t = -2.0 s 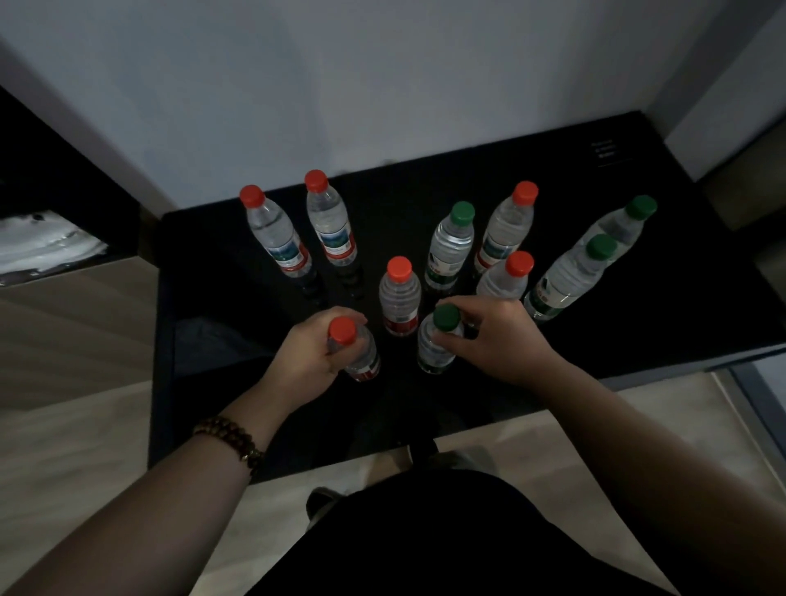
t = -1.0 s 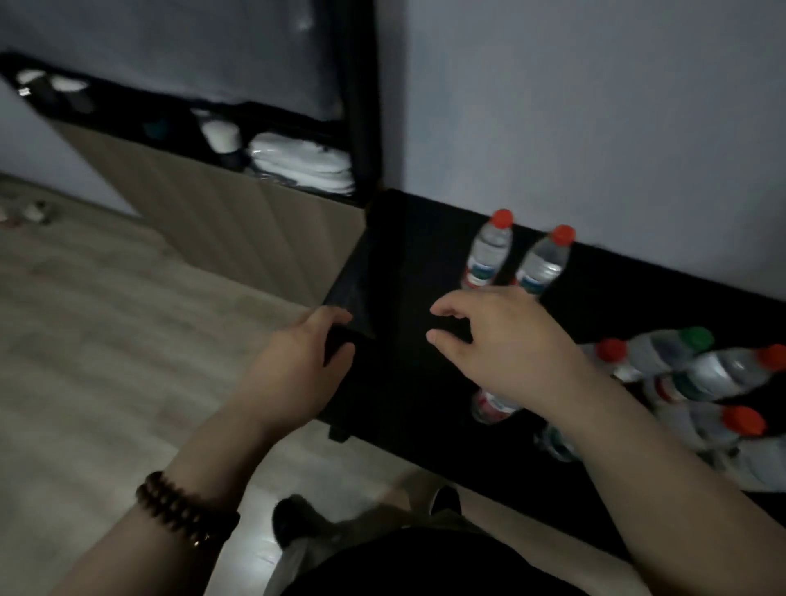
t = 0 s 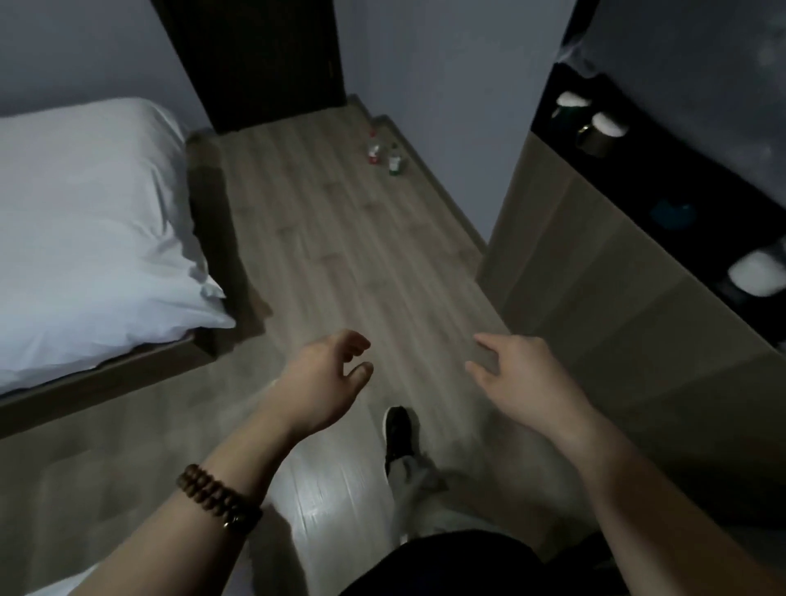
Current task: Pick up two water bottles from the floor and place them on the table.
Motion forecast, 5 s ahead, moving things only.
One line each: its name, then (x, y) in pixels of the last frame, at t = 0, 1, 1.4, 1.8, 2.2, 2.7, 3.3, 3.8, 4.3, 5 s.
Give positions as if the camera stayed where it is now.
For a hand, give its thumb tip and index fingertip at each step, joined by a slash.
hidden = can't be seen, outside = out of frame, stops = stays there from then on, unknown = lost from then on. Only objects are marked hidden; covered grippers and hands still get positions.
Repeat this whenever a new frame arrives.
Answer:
red-capped water bottle: (373, 149) (373, 149) (373, 149) (373, 149) (373, 149) (373, 149) (373, 149) (373, 149) (371, 128) outside
green-capped water bottle: (395, 161) (395, 161) (395, 161) (395, 161) (395, 161) (395, 161) (395, 161) (394, 161) (391, 146) outside
left hand: (370, 363)/(367, 343) (271, 65)/(275, 65) (294, 27)/(297, 29) outside (326, 24)/(328, 27) (353, 91)/(355, 93) (373, 142)/(371, 137) (379, 142)/(379, 143) (380, 115)/(375, 119) outside
right hand: (465, 364)/(475, 333) (317, 56)/(331, 57) (335, 37)/(339, 46) (350, 1)/(356, 6) (344, 11)/(355, 17) (367, 98)/(378, 101) (386, 146)/(401, 150) (389, 146)/(398, 149) (388, 130)/(394, 133) outside

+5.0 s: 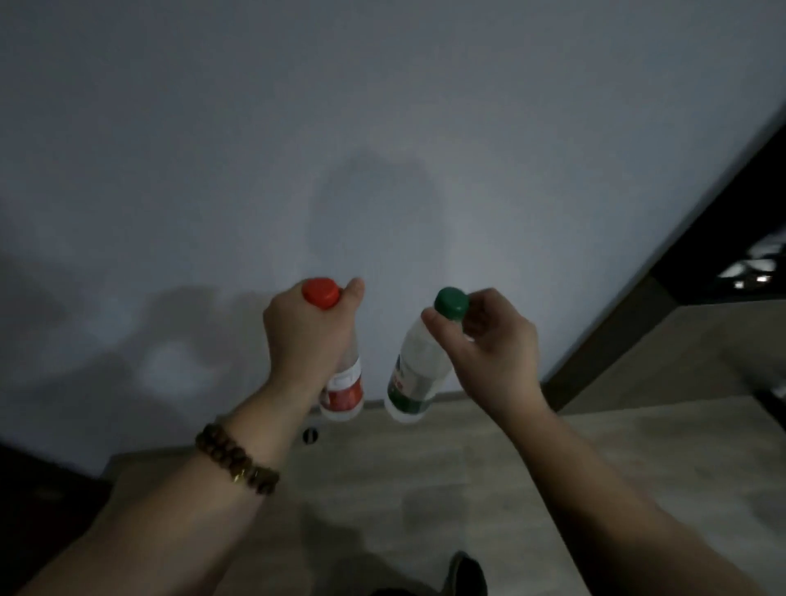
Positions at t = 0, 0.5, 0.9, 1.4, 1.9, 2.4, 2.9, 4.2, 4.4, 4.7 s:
red-capped water bottle: (338, 356) (599, 403) outside outside outside outside outside outside outside outside
green-capped water bottle: (421, 359) (717, 477) outside outside outside outside outside outside outside outside
left hand: (356, 273)/(341, 307) (733, 333)/(687, 363) outside outside outside outside outside outside outside outside
right hand: (432, 310)/(450, 308) outside outside outside outside outside outside outside outside outside

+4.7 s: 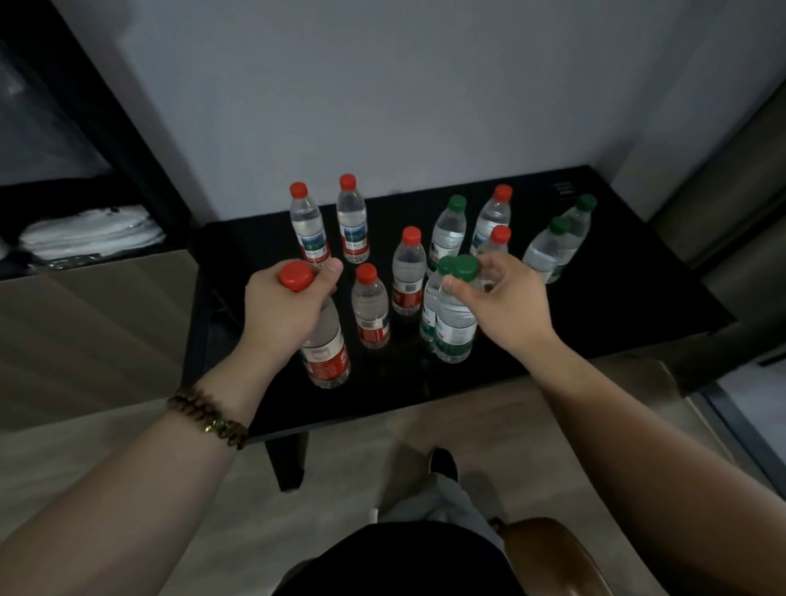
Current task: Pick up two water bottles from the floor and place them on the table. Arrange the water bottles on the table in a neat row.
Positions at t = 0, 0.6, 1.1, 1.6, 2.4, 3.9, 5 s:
red-capped water bottle: (308, 226) (308, 226) (308, 226) (308, 226) (308, 226) (308, 226) (281, 190)
red-capped water bottle: (352, 221) (352, 221) (352, 221) (352, 221) (352, 221) (352, 221) (321, 186)
red-capped water bottle: (319, 332) (327, 328) (328, 323) (325, 312) (324, 325) stops
green-capped water bottle: (457, 312) (475, 311) stops
left hand: (334, 259)/(328, 282) (344, 270)/(340, 285) (344, 274)/(338, 275) (338, 265)/(336, 265) (342, 283)/(325, 296) (310, 190)/(295, 166) (266, 151)/(265, 138)
right hand: (446, 277)/(463, 269) (472, 283)/(483, 278) (471, 277)/(492, 258) (408, 226)/(416, 229) (418, 243)/(425, 242) (344, 191)/(340, 165) (310, 155)/(311, 141)

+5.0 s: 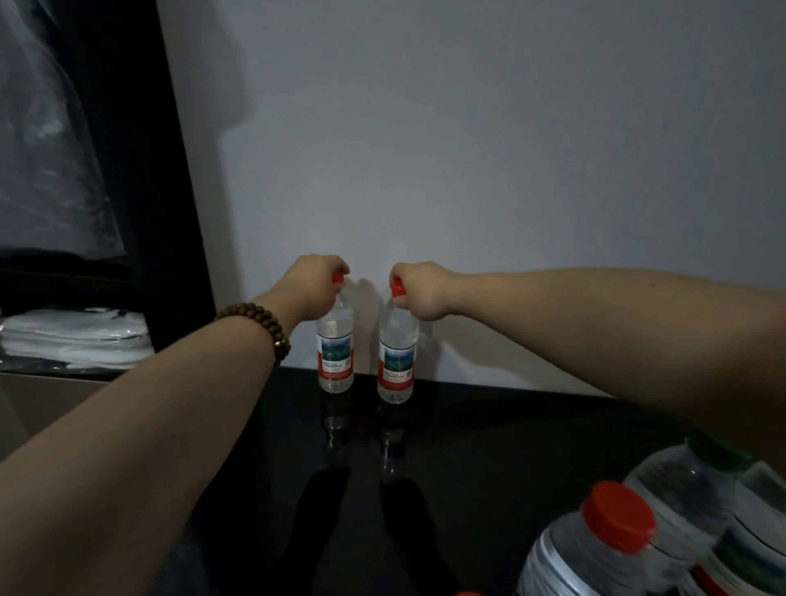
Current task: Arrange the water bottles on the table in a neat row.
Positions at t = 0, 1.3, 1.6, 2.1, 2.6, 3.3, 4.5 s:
red-capped water bottle: (335, 337) (356, 354) stops
red-capped water bottle: (397, 345) (497, 383) stops
red-capped water bottle: (583, 553) (583, 553) outside (534, 518) (495, 372) (477, 355) (493, 371)
red-capped water bottle: outside outside outside (424, 561) (426, 360) (430, 353) (467, 384)
left hand: (336, 282)/(342, 269) outside outside (468, 485)/(465, 449) (446, 312)/(439, 299) (448, 299)/(444, 286) (444, 290)/(439, 262)
right hand: (394, 299)/(401, 284) (558, 508)/(525, 457) outside/(562, 504) (556, 459)/(535, 416) (505, 323)/(499, 309) (487, 296)/(474, 287) (514, 307)/(541, 308)

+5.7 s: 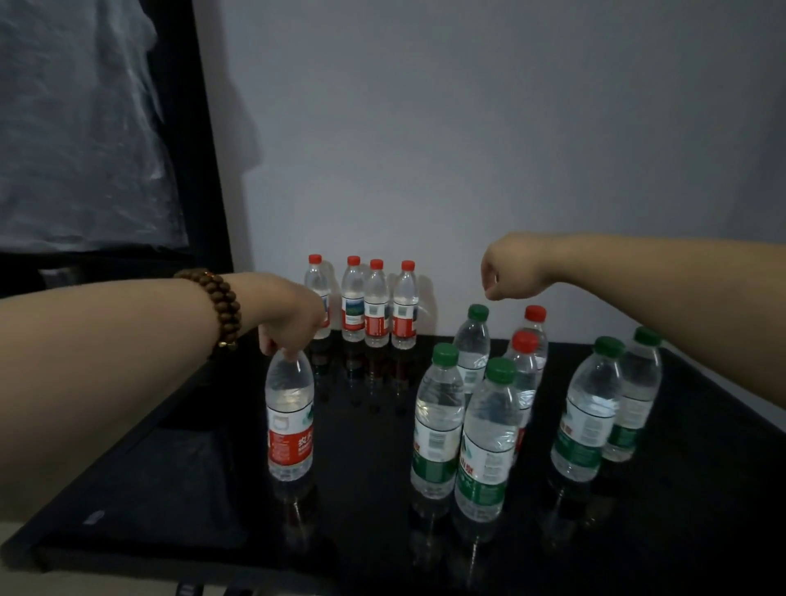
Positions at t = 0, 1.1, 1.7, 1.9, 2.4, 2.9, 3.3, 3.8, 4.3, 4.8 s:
green-capped water bottle: (470, 347) (470, 347) (470, 347) (470, 347) (470, 347) (470, 347) (470, 347) (470, 358) (472, 357) (434, 342)
red-capped water bottle: (533, 328) (510, 321) (462, 297) (459, 297) (456, 295) (450, 290) (467, 282) stops
red-capped water bottle: (521, 381) (521, 381) (521, 381) (521, 381) (521, 381) (521, 381) (521, 381) (521, 381) (518, 383) (504, 339)
red-capped water bottle: (290, 412) (449, 291) (437, 292) (435, 292) (434, 290) (434, 286) (461, 286) stops
left hand: (294, 356)/(296, 344) (448, 267)/(452, 263) (438, 270)/(445, 267) (432, 267)/(437, 265) (445, 270)/(432, 268) (439, 269)/(430, 265) (443, 261)/(445, 250) (490, 315)/(476, 306) (485, 326)/(494, 317) (441, 309)/(450, 307)
right hand: (486, 292)/(492, 290) (510, 291)/(517, 293) (469, 273)/(481, 277) (465, 270)/(476, 280) (466, 277)/(466, 274) (458, 275)/(460, 278) (473, 275)/(486, 276) (537, 317)/(545, 313) (516, 359)/(514, 343) (504, 306)/(515, 303)

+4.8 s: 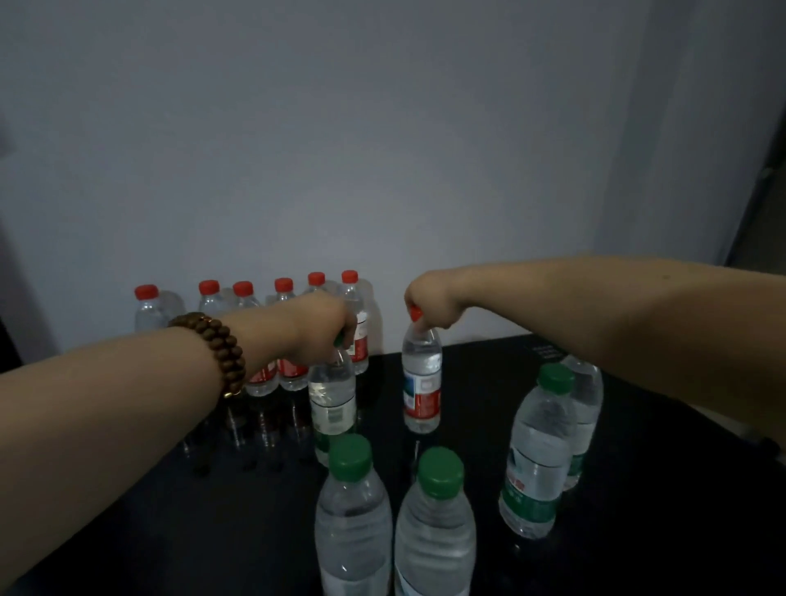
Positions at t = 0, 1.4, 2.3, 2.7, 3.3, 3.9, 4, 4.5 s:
green-capped water bottle: (332, 399) (409, 338) (418, 319) stops
red-capped water bottle: (421, 372) (412, 328) stops
green-capped water bottle: (538, 453) (538, 453) (538, 453) (538, 453) (531, 454) (465, 357) (455, 344) (441, 322)
green-capped water bottle: (435, 528) (435, 528) (435, 528) (435, 528) (416, 532) (384, 412) (380, 393) (373, 378)
left hand: (336, 348)/(347, 343) (415, 294)/(419, 296) (407, 297)/(418, 278) (447, 335)/(435, 336) (457, 502)/(463, 467) (397, 360)/(398, 344) (395, 346)/(399, 334) (379, 327)/(384, 314)
right hand: (415, 327)/(426, 320) (439, 309)/(440, 304) (475, 313)/(479, 311) (507, 337)/(510, 330) (555, 394)/(551, 380) (470, 316)/(466, 302) (464, 303)/(458, 291) (445, 281)/(440, 272)

